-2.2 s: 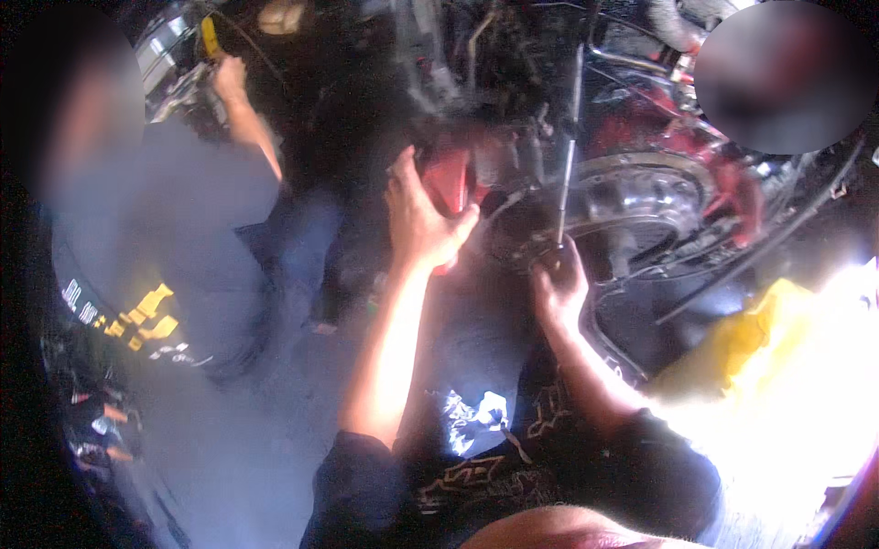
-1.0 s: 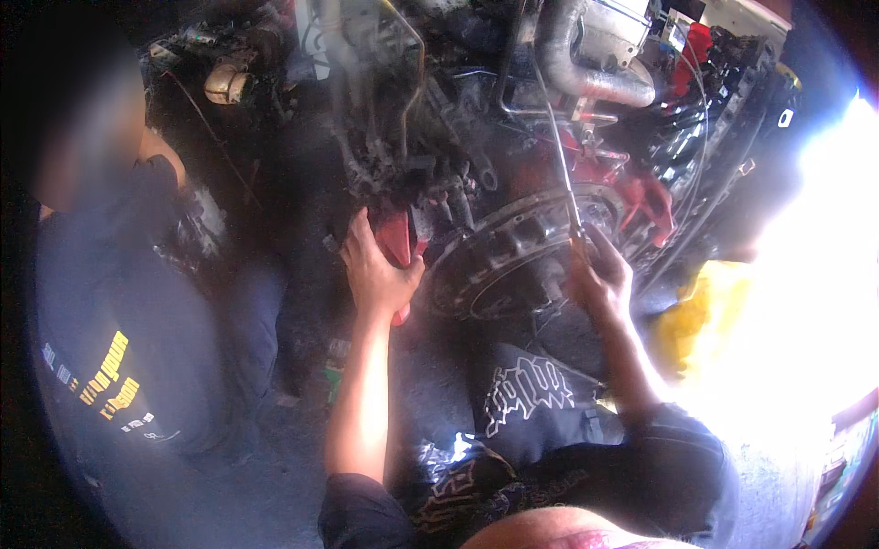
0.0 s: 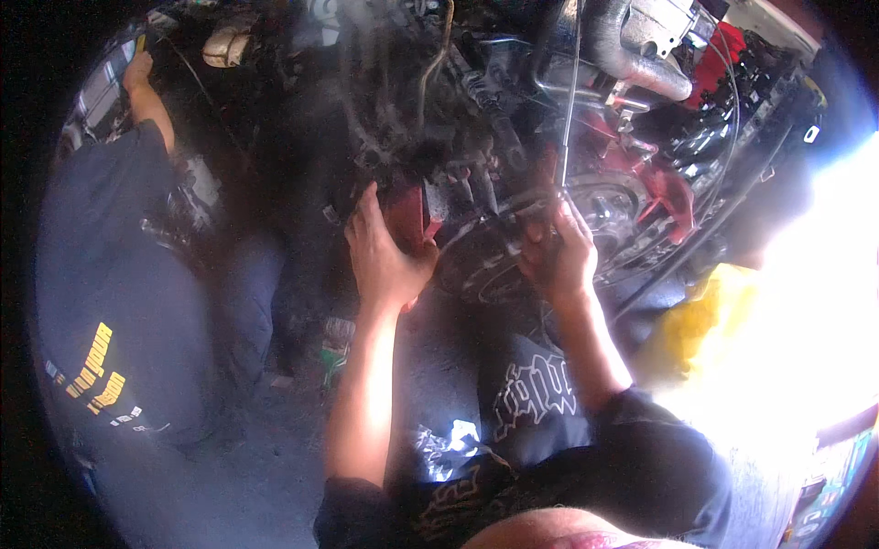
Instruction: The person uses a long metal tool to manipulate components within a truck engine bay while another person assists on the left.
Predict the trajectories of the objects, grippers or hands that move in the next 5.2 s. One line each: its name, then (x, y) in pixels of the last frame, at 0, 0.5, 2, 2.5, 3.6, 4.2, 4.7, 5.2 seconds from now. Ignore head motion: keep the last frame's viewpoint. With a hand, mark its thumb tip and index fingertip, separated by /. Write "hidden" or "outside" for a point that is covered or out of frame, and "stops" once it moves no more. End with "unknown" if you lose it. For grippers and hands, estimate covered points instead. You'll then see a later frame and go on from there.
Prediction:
long screwdriver with orange handle: (567, 140) (573, 149) (627, 183) (618, 185) (700, 126) (643, 165) (596, 179) (582, 182)
left hand: (423, 240)/(373, 183) (423, 240)/(373, 181) (418, 240)/(368, 186) (417, 244)/(371, 188) (416, 243)/(366, 190) (414, 251)/(365, 189) stops
right hand: (563, 201)/(543, 194) (564, 221)/(557, 202) (646, 242)/(642, 231) (639, 245)/(625, 231) (770, 174)/(755, 153) (659, 290)/(656, 274) (603, 295)/(593, 286) (582, 295)/(605, 242)

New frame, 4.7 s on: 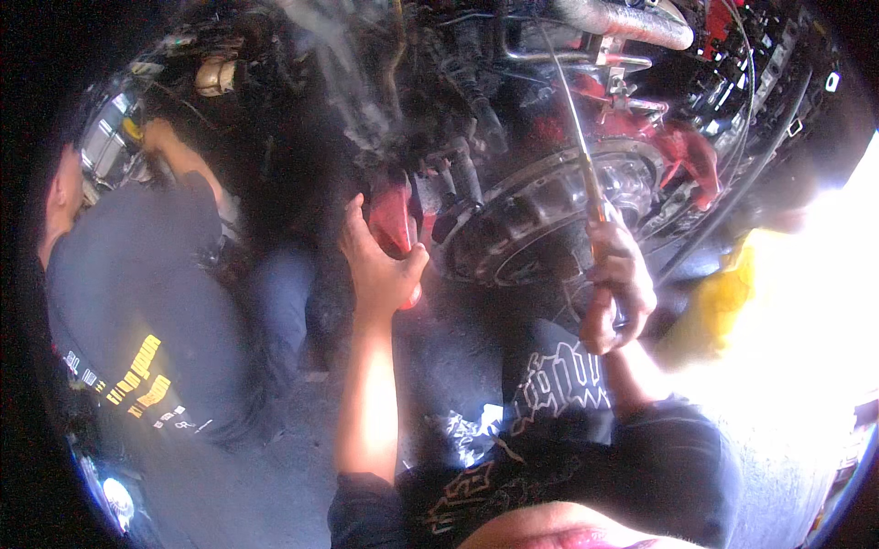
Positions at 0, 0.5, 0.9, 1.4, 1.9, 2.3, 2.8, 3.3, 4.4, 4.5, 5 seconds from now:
long screwdriver with orange handle: (582, 148) (576, 153) (579, 142) (572, 139) (564, 70) (568, 126) (565, 142) (562, 135) (552, 138) (550, 137) (590, 104)
right hand: (600, 283)/(591, 272) (584, 282)/(614, 218) (589, 245)/(601, 215) (574, 233)/(588, 201) (567, 158)/(588, 115) (565, 221)/(587, 177) (564, 238)/(581, 206) (568, 230)/(583, 195) (560, 229)/(575, 196) (559, 231)/(575, 198) (589, 242)/(622, 212)

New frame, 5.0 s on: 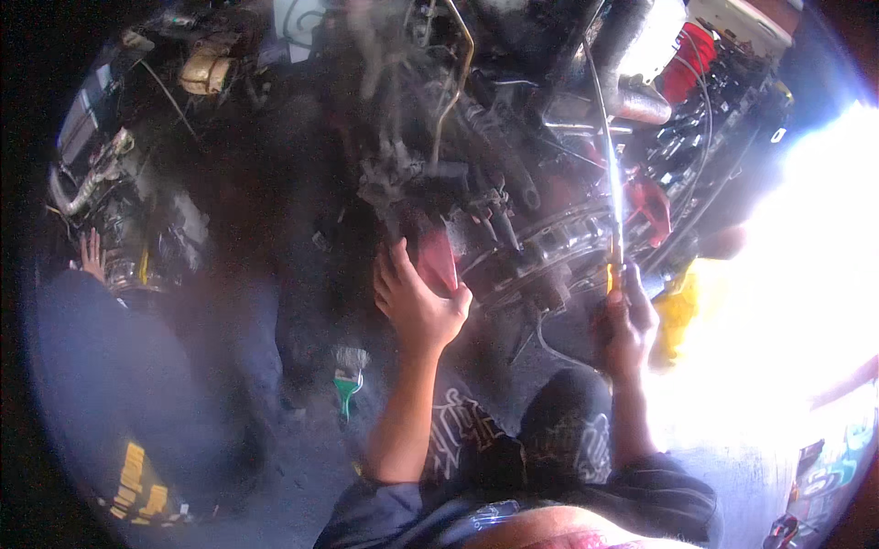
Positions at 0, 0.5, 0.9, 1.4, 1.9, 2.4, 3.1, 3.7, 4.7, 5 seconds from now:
long screwdriver with orange handle: (614, 185) (618, 200) (591, 205) (587, 211) (589, 208) (589, 188) (564, 212) (568, 214) (586, 216) (588, 209)
left hand: (454, 287)/(400, 241) (461, 291)/(405, 244) (471, 288)/(401, 245) (446, 297)/(397, 247) (444, 300)/(390, 249) (463, 292)/(394, 246) (437, 298)/(392, 245) (444, 300)/(382, 250) (444, 295)/(398, 246) (445, 297)/(397, 248)
right hand: (615, 289)/(624, 264) (614, 297)/(614, 279) (590, 279)/(599, 259) (586, 285)/(599, 260) (591, 285)/(604, 255) (586, 265)/(600, 239) (568, 290)/(579, 258) (569, 292)/(579, 261) (584, 283)/(589, 263) (590, 280)/(596, 261)

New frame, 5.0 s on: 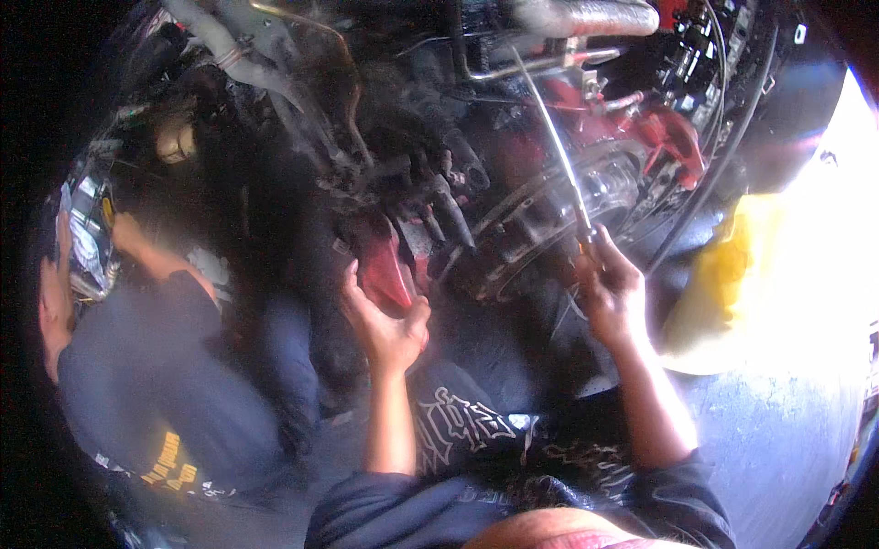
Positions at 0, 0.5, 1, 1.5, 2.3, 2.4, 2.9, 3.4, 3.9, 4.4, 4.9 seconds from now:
long screwdriver with orange handle: (566, 165) (554, 116) (557, 169) (567, 172) (551, 173) (552, 171) (546, 119) (556, 178) (554, 172) stops
right hand: (580, 257)/(593, 228) (567, 219)/(587, 183) (574, 257)/(581, 231) (579, 262)/(588, 237) (569, 261)/(576, 241) (569, 265)/(577, 243) (564, 203)/(571, 186) (571, 263)/(583, 235) (571, 258)/(584, 230) stops

